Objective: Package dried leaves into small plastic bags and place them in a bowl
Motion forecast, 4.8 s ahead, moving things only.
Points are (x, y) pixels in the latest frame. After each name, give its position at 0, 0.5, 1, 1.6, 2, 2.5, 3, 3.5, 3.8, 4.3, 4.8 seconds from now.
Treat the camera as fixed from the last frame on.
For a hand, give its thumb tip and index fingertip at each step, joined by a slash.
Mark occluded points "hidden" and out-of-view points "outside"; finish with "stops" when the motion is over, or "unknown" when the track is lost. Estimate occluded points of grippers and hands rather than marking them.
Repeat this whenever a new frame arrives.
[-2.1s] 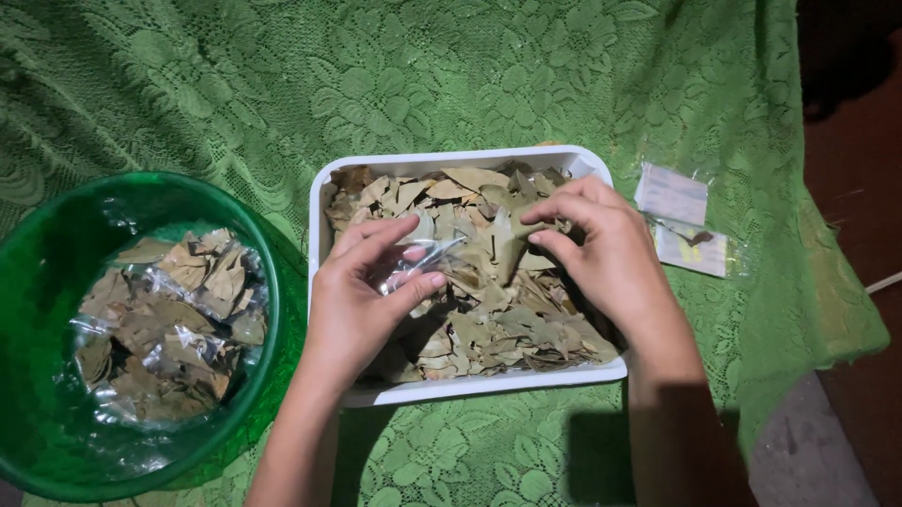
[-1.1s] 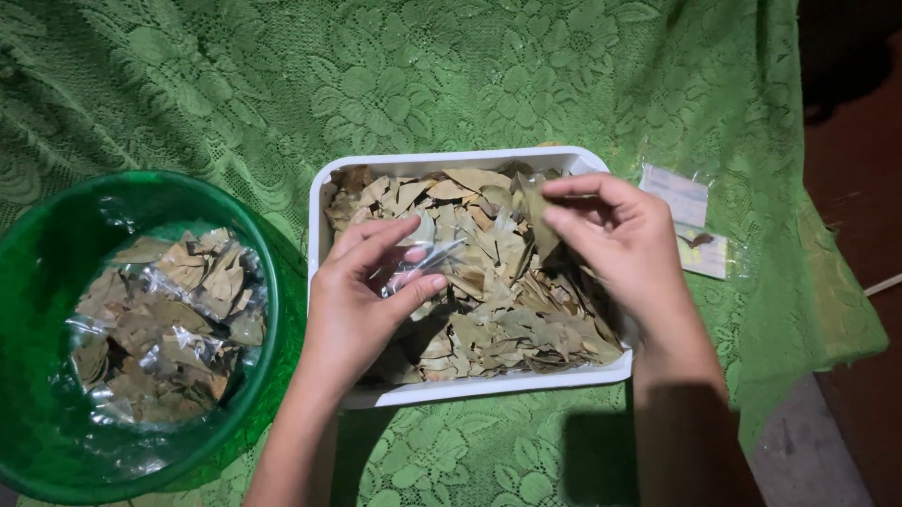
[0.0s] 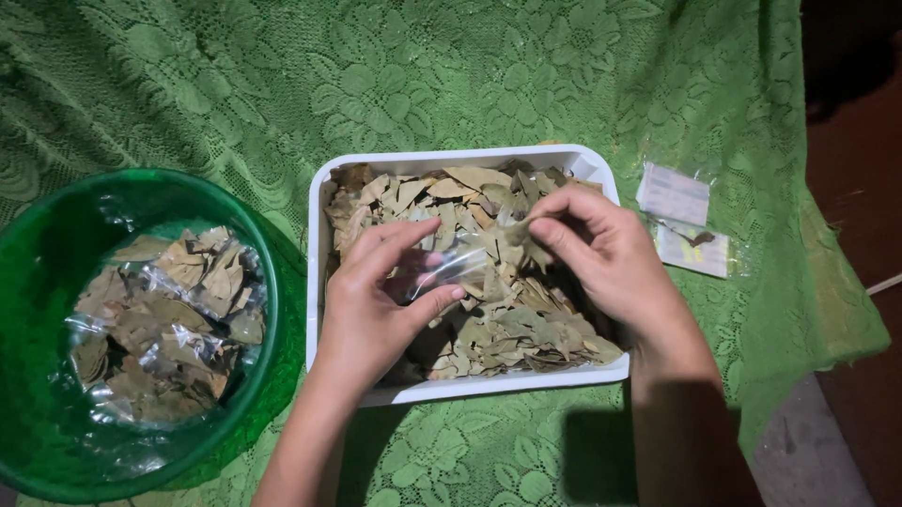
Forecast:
small clear plastic bag: (445, 268) (457, 265) (454, 270) (449, 273) (458, 266) (468, 279) (473, 271) (439, 286) (469, 302) (445, 307) (437, 328)
pale green dried leaf: (513, 239) (513, 244) (499, 242) (480, 262) (475, 264) (477, 278) (480, 262) (499, 238) (459, 252) (445, 258) (436, 266)
left hand: (456, 296)/(438, 228) (460, 297)/(439, 223) (469, 300)/(446, 225) (474, 300)/(453, 229) (456, 286)/(405, 200) (472, 301)/(455, 229) (451, 284)/(434, 226) (420, 267)/(437, 246) (459, 278)/(471, 271) (437, 264)/(437, 236) (419, 246)/(446, 259)
right hand: (533, 228)/(527, 227) (518, 242)/(531, 216) (510, 245)/(502, 211) (491, 267)/(485, 222) (478, 266)/(494, 249) (469, 271)/(489, 259) (495, 269)/(483, 248) (509, 247)/(498, 209) (488, 275)/(476, 272) (499, 280)/(467, 290) (477, 276)/(475, 280)

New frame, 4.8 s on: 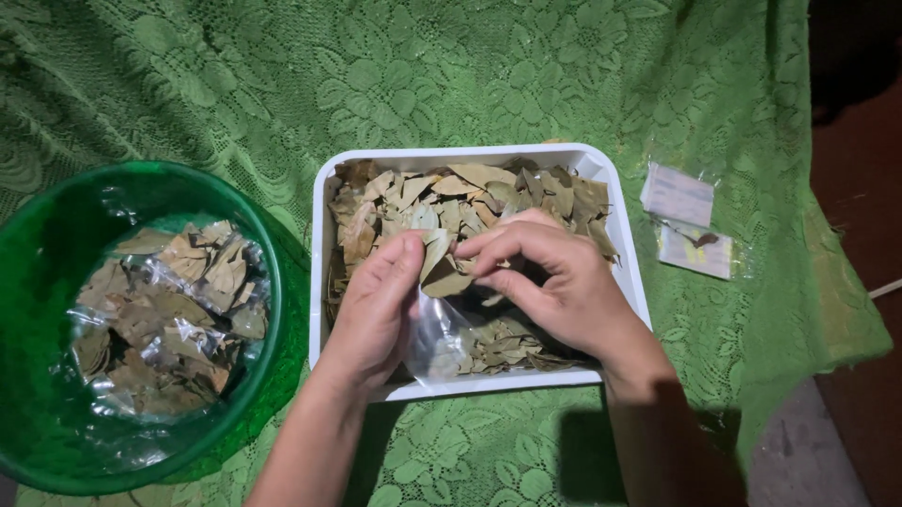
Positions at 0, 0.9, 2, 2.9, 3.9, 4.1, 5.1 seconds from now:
small clear plastic bag: (440, 324) (452, 311) (463, 280) (475, 263) (479, 267) stops
pale green dried leaf: (440, 262) (478, 267) (483, 273) (516, 243) (510, 243) (504, 245) (491, 251)
left hand: (422, 242)/(449, 255) (463, 274)/(464, 253) (452, 282)/(448, 244) (442, 251)/(437, 232) (453, 270)/(449, 241) (455, 269)/(450, 242) (464, 272)/(458, 244)
right hand: (480, 272)/(479, 276) (487, 248)/(487, 236) (493, 261)/(488, 245) (541, 231)/(546, 214) (529, 230)/(535, 219) (530, 227)/(537, 217) (517, 247)/(521, 230)

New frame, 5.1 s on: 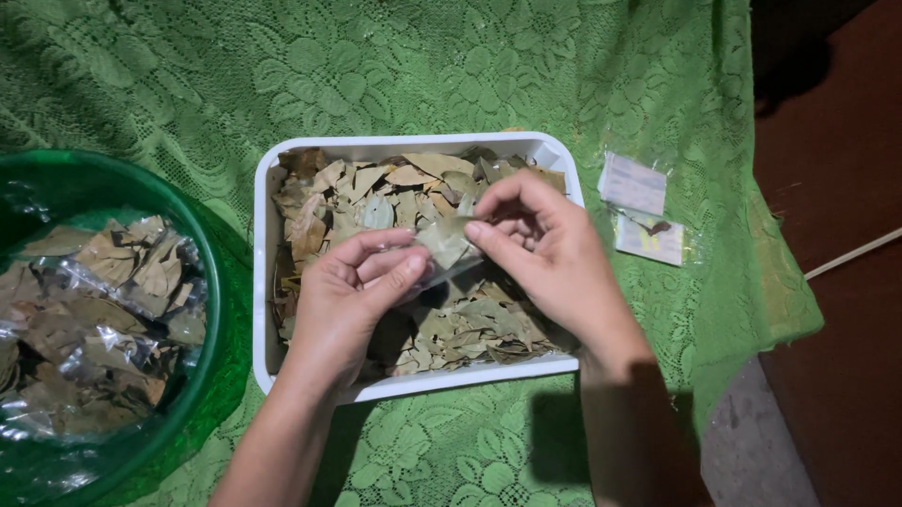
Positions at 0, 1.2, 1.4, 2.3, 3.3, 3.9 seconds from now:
small clear plastic bag: (437, 259) (387, 234) (387, 237) (388, 245) (411, 256) (405, 255)
pale green dried leaf: (447, 242) (379, 239) (378, 243) (384, 245) (407, 260) (403, 258)
broad olive dried leaf: hidden hidden hidden (485, 229) (456, 233) (474, 190)
left hand: (420, 265)/(414, 236) (358, 228)/(359, 210) (360, 230)/(361, 212) (366, 234)/(370, 216) (396, 253)/(407, 232) (387, 249)/(399, 232)
right hand: (473, 238)/(477, 220) (473, 251)/(466, 240) (455, 283)/(458, 275) (494, 225)/(485, 210) (483, 243)/(482, 224) (486, 222)/(492, 183)

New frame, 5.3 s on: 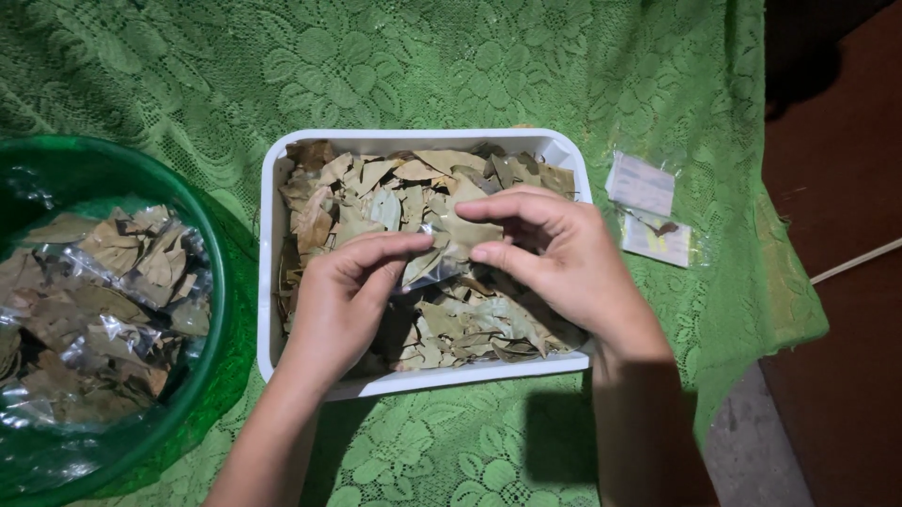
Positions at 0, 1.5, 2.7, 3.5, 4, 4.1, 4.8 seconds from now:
broad olive dried leaf: (469, 218) (460, 233) (456, 239) (452, 260) (432, 274) hidden hidden
left hand: (399, 265)/(428, 240) (411, 262)/(434, 235) (416, 268)/(435, 235) (432, 268)/(393, 178) (436, 281)/(403, 189) (438, 283)/(410, 194) (445, 292)/(424, 205)
right hand: (470, 254)/(464, 209) (471, 246)/(475, 217) (468, 244)/(480, 221) (464, 246)/(450, 227) (446, 253)/(465, 250) (440, 257)/(466, 254) (439, 262)/(460, 261)

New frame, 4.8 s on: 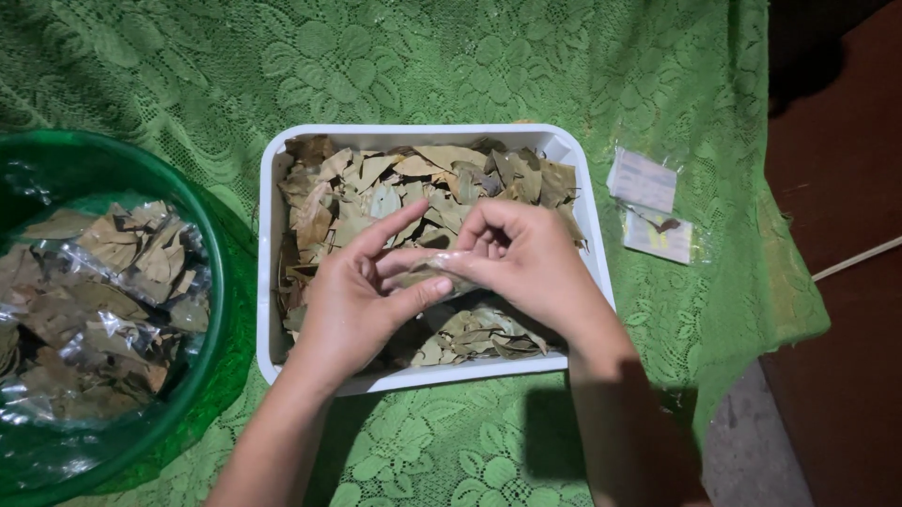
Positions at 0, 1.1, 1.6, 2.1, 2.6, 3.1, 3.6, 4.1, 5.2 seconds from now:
small clear plastic bag: (437, 275) (425, 252) (388, 234) (412, 241) (435, 253) (447, 268) (447, 278) (446, 282) (444, 263)
tan dried leaf: hidden hidden hidden (510, 223) (487, 236) (489, 248) (483, 264) (460, 278) hidden
left hand: (447, 291)/(426, 203) (415, 243)/(378, 172) (387, 236)/(368, 182) (406, 248)/(392, 192) (422, 264)/(414, 209) (432, 280)/(428, 217) (438, 290)/(430, 213) (440, 292)/(436, 214) (431, 272)/(422, 204)
right hand: (441, 260)/(462, 259) (447, 247)/(453, 229) (496, 300)/(501, 286) (516, 215)/(526, 187) (497, 224)/(492, 211) (499, 232)/(506, 199) (494, 251)/(504, 216) (493, 261)/(493, 227) (525, 197)/(518, 156)

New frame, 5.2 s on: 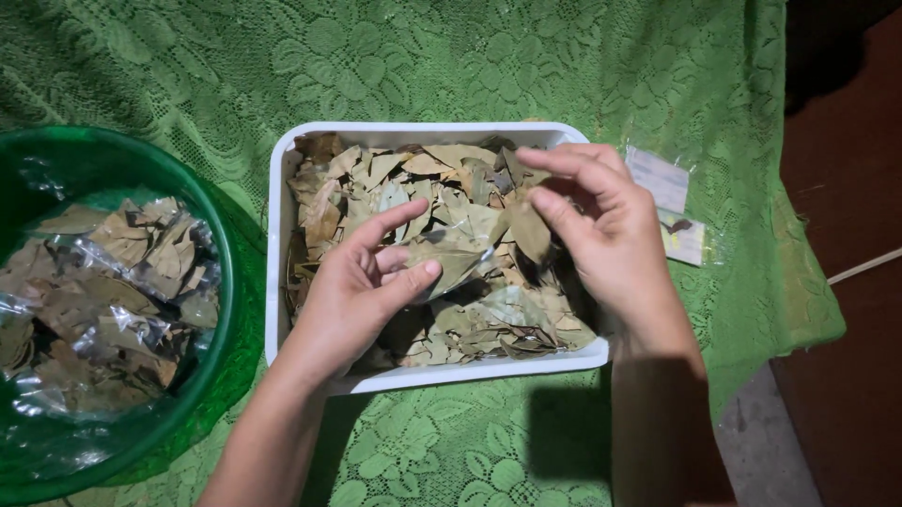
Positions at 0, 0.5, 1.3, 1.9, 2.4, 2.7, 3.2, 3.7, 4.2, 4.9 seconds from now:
small clear plastic bag: (451, 261) (461, 264) (461, 265) (439, 246) (437, 248) (444, 253) (433, 250) (437, 252) (392, 219) (408, 229)
narrow olive-brown dried leaf: (527, 225) (518, 194) (526, 189) (476, 218) (451, 253) hidden hidden hidden hidden hidden
dark brown dried leaf: hidden hidden hidden hidden hidden hidden hidden (568, 178) (568, 184) (504, 190)
left hand: (437, 270)/(429, 201) (449, 273)/(437, 204) (448, 286)/(448, 213) (428, 261)/(415, 195) (431, 264)/(416, 197) (432, 267)/(424, 204) (438, 269)/(434, 212) (440, 263)/(442, 231) (395, 233)/(389, 198) (409, 235)/(404, 201)
right hand: (533, 195)/(527, 153) (546, 172)/(539, 169) (566, 174)/(559, 166) (492, 206)/(494, 192) (481, 239)/(474, 185) (475, 248)/(455, 223) (462, 244)/(472, 234) (460, 250)/(454, 233) (573, 202)/(569, 189) (516, 214)/(516, 195)

